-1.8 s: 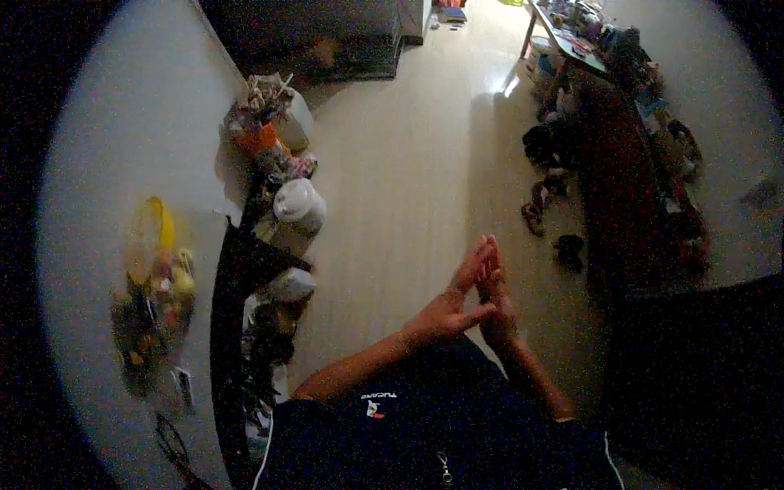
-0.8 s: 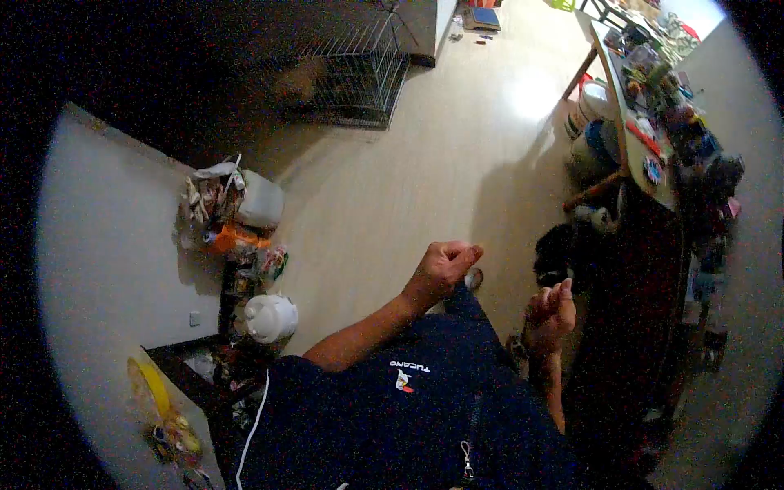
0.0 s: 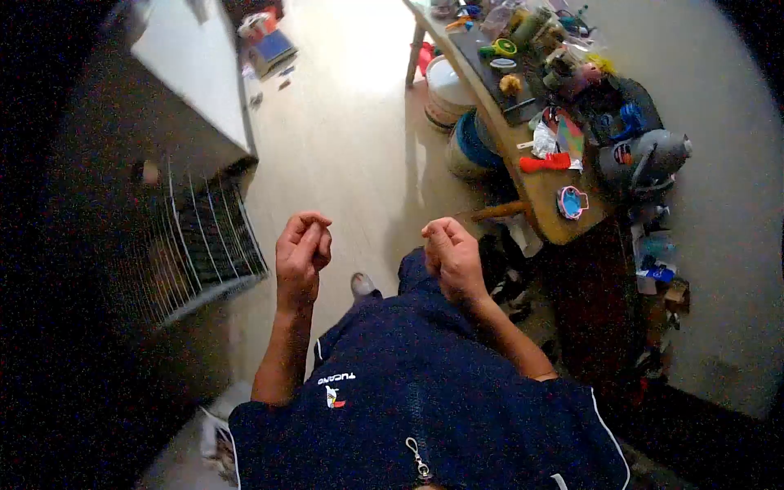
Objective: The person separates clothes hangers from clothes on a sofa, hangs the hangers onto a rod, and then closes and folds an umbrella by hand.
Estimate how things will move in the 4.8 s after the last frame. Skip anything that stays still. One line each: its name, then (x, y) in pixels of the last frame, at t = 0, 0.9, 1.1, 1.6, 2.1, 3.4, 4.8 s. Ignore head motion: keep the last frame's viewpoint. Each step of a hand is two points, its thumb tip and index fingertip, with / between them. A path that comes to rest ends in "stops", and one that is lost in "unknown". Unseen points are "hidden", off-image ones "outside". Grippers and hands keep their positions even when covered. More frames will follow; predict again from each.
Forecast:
left hand: (322, 221)/(333, 220) outside outside outside outside outside outside
right hand: (437, 222)/(432, 231) outside outside outside outside outside outside

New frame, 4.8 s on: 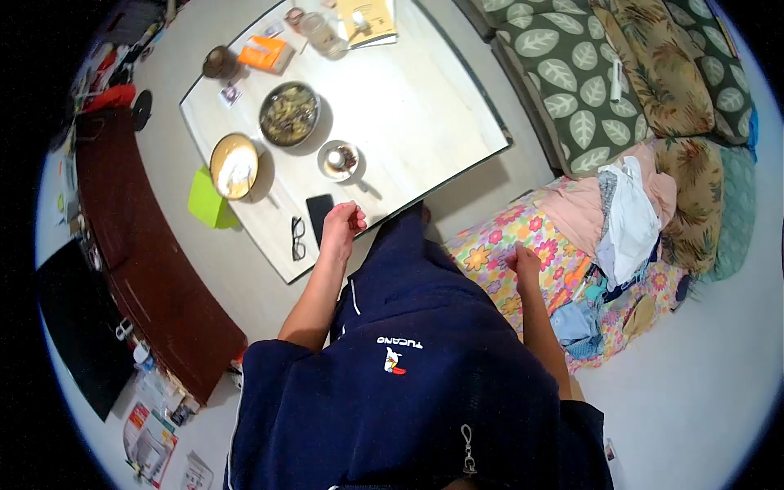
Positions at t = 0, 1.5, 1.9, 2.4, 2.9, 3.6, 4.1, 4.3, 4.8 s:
white remote-like device: (616, 78) (616, 78) (616, 78) (616, 78) (616, 78) (615, 79) (601, 68) (591, 25) outside
left hand: (351, 203)/(356, 208) (663, 130)/(656, 125) (686, 123)/(683, 137) (693, 101)/(694, 123) (686, 70)/(691, 88) (582, 16)/(584, 20) (569, 38)/(572, 42) (564, 31)/(568, 35) (567, 16)/(571, 20)
right hand: (518, 243)/(514, 253) (683, 203)/(673, 183) (691, 130)/(689, 122) (672, 165)/(663, 145) (689, 142)/(681, 122) (622, 84)/(627, 89) (604, 67)/(611, 72) (600, 21)/(606, 26) (593, 33)/(594, 36)

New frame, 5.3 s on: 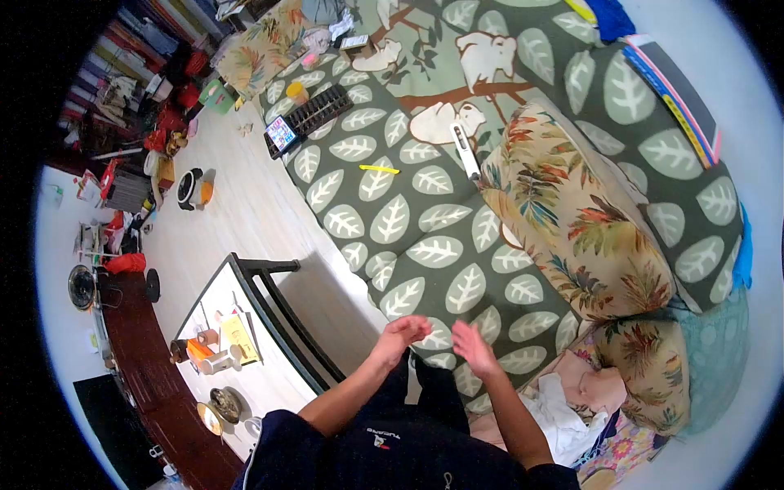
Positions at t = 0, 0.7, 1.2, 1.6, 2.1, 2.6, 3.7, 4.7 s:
royal blue towel: (610, 17) (610, 17) (610, 17) (610, 17) (610, 17) (603, 3) (479, 97) (542, 79)
left hand: (415, 320)/(423, 320) (529, 365)/(536, 339) (473, 362)/(491, 336) (386, 289)/(410, 296) (323, 159)/(334, 155) (316, 160)/(323, 169) (513, 87)/(532, 83) (472, 65)/(494, 75)
right hand: (475, 328)/(460, 326) (512, 350)/(500, 332) (511, 313)/(515, 290) (500, 298)/(494, 294) (580, 57)/(593, 62) (595, 13)/(602, 18) (531, 91)/(511, 89) (508, 32)/(518, 21)

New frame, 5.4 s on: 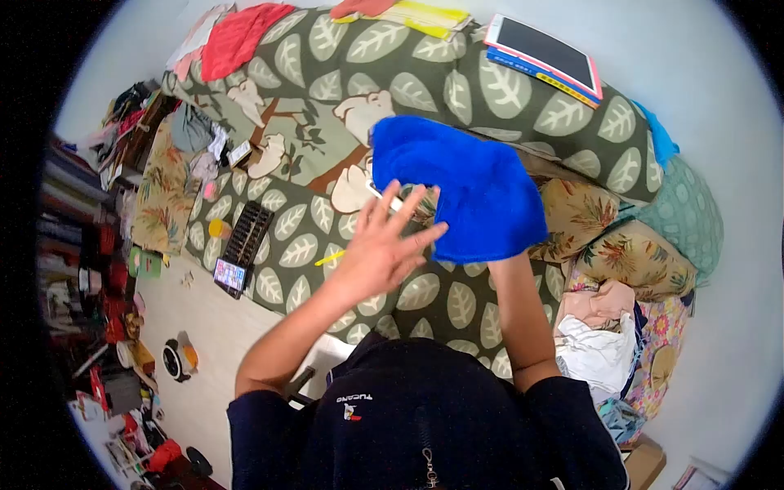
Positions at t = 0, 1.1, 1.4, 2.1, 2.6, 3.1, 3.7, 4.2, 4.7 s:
royal blue towel: (459, 190) (394, 288) (396, 299) (365, 261) (373, 8) (400, 18) stops
left hand: (420, 262)/(444, 230) (387, 316)/(392, 307) (396, 319)/(400, 301) (336, 255)/(351, 257) outside (400, 290)/(401, 283) (466, 370)/(469, 374) (497, 369)/(488, 367) (574, 394)/(568, 393)
right hand: (480, 163)/(453, 160) (379, 273)/(377, 277) (369, 288)/(381, 283) (353, 248)/(331, 268) (492, 339)/(488, 338) (473, 382)/(467, 382) (536, 434)/(532, 433) (508, 443)/(503, 442) (547, 470)/(542, 469)

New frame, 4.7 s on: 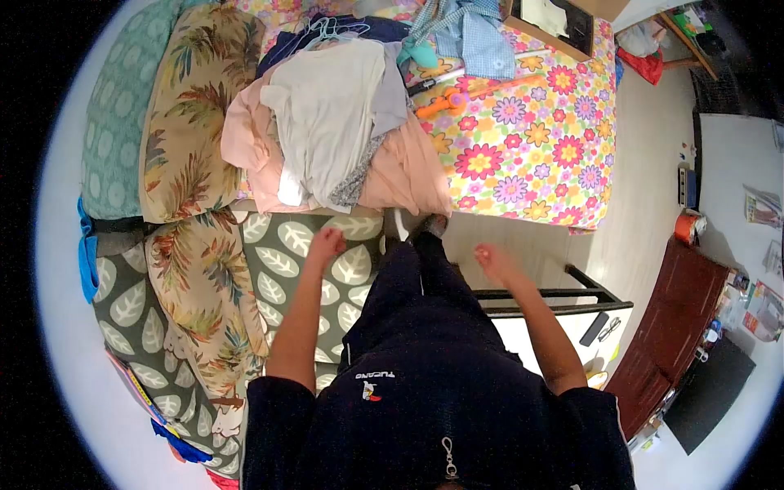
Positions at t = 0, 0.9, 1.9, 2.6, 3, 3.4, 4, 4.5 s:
bunch of light blue hangers: (328, 32) (328, 32) (282, 89) (252, 167) (256, 175) (258, 171) (251, 185) (242, 247)
white shirt: (328, 120) (328, 120) (333, 149) hidden hidden hidden hidden hidden
bundle of pink and navy clothes on hangers: (263, 141) (263, 141) (263, 141) (263, 141) (311, 105) (311, 106) (292, 102) (306, 149)
left hand: (338, 230)/(341, 236) (319, 44)/(324, 45) (304, 82)/(304, 84) (263, 165)/(276, 171) (270, 170)/(281, 173) (278, 160)/(288, 169) (271, 174)/(282, 183) (258, 236)/(275, 243)
right hand: (477, 254)/(479, 251) (448, 124)/(450, 129) (440, 110)/(443, 117) (336, 48)/(343, 40) (319, 38)/(320, 31) (326, 39)/(331, 31) (326, 84)/(328, 80) (368, 129)/(368, 124)

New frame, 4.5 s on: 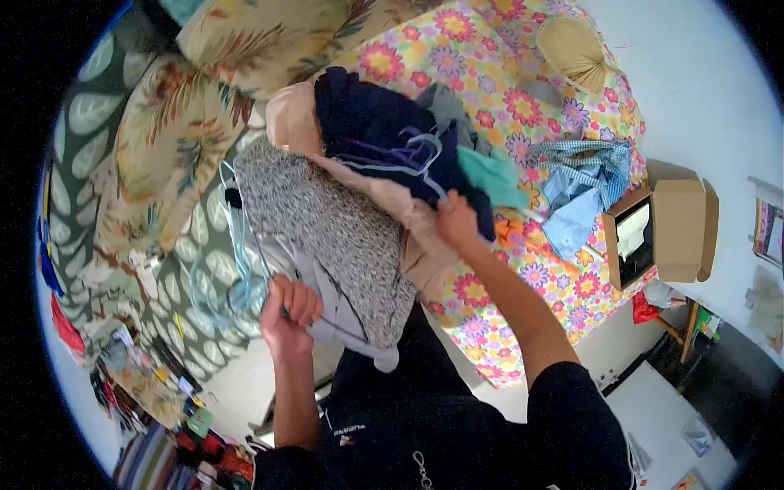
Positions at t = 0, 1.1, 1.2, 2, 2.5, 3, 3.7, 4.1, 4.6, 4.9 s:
bunch of light blue hangers: (241, 276) (81, 291) (83, 262) (327, 161) (219, 210) (264, 213) (310, 136) (354, 99) (286, 129) (325, 84)
white shirt: hidden hidden hidden (220, 242) (164, 339) (255, 293) (156, 360) stops
bundle of pink and navy clothes on hangers: (374, 153) (239, 189) (271, 164) (161, 194) stops
beige shorts: hidden hidden hidden hidden hidden (197, 248) (251, 190) (308, 164) (310, 173) (312, 181)
left hand: (270, 279)/(285, 304) (97, 292)/(107, 295) (110, 267)/(119, 268) (318, 225)/(313, 202) (210, 208)/(196, 198) (195, 241)/(191, 238) (340, 217)/(340, 208) (367, 264)/(347, 228) (320, 199)/(289, 192) (292, 196)/(309, 188)
right hand: (441, 207)/(445, 203) outside (382, 16)/(396, 6) (310, 192)/(317, 165) (228, 228)/(222, 184) (307, 224)/(295, 204) (318, 72)/(320, 103) (397, 24)/(377, 52) outside/(325, 38) outside

